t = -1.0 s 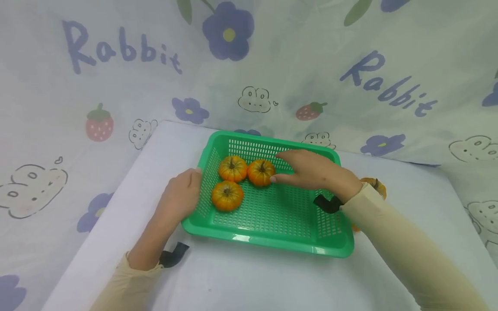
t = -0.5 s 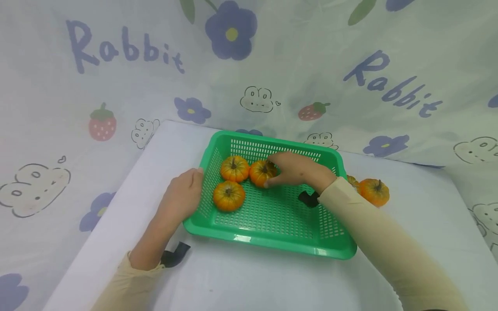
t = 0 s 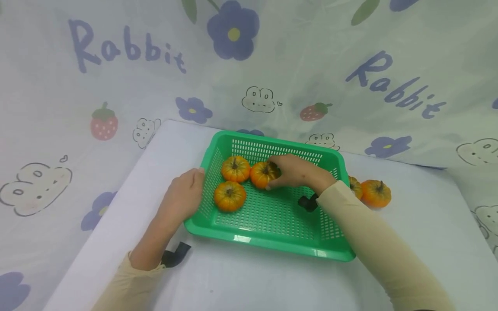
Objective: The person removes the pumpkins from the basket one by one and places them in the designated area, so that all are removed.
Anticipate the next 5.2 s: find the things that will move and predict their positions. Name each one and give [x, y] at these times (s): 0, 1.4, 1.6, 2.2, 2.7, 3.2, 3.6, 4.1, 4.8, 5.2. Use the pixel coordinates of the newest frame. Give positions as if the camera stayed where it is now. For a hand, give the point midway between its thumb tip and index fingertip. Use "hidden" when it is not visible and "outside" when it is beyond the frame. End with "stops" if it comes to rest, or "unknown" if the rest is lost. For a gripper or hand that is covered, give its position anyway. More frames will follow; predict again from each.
small orange pumpkin: [265, 175] [265, 175] [265, 174] [267, 175] [295, 183] [340, 195] [374, 204] [393, 213] [398, 221] [392, 223]
right hand: [262, 176] [264, 175] [263, 175] [267, 177] [297, 184] [343, 198] [380, 209] [397, 218] [404, 227] [398, 228]

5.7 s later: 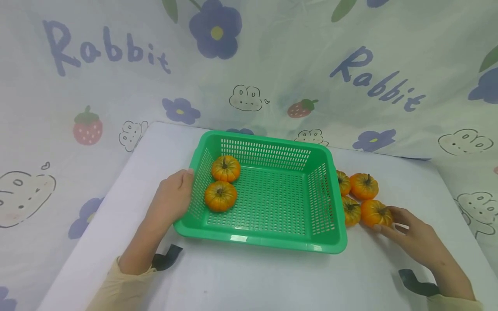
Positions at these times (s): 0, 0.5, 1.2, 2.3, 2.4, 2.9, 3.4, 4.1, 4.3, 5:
right hand: [381, 218] [380, 217] [373, 197] [257, 194] [247, 195] [216, 193] [219, 196] [216, 197] [215, 198] [218, 193]

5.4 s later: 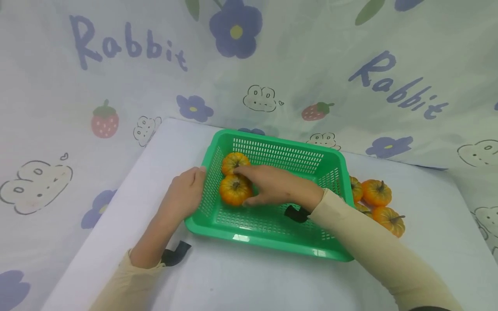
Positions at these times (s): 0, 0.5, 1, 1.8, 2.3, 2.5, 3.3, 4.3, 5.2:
small orange pumpkin: [236, 190] [253, 191] [305, 187] [407, 175] [408, 185] [407, 188] [405, 194] stops
right hand: [234, 189] [251, 191] [306, 190] [408, 178] [414, 188] [414, 192] [411, 197] [410, 191] [315, 174]

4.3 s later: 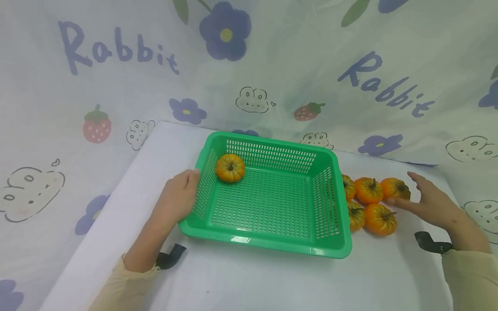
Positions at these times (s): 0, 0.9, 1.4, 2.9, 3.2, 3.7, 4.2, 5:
small orange pumpkin: [230, 168] [230, 168] [230, 168] [230, 174] [229, 175] stops
right hand: [401, 188] [306, 174] [250, 179] [226, 175] stops

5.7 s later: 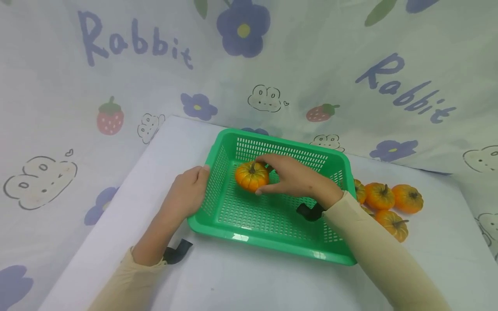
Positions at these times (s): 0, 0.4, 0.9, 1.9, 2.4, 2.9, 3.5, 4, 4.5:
small orange pumpkin: [251, 176] [262, 186] [275, 191] [326, 206] [358, 206] [402, 206] [431, 214] [431, 223] [420, 229]
right hand: [250, 179] [261, 189] [275, 193] [330, 210] [362, 211] [407, 212] [439, 219] [439, 228] [426, 233]

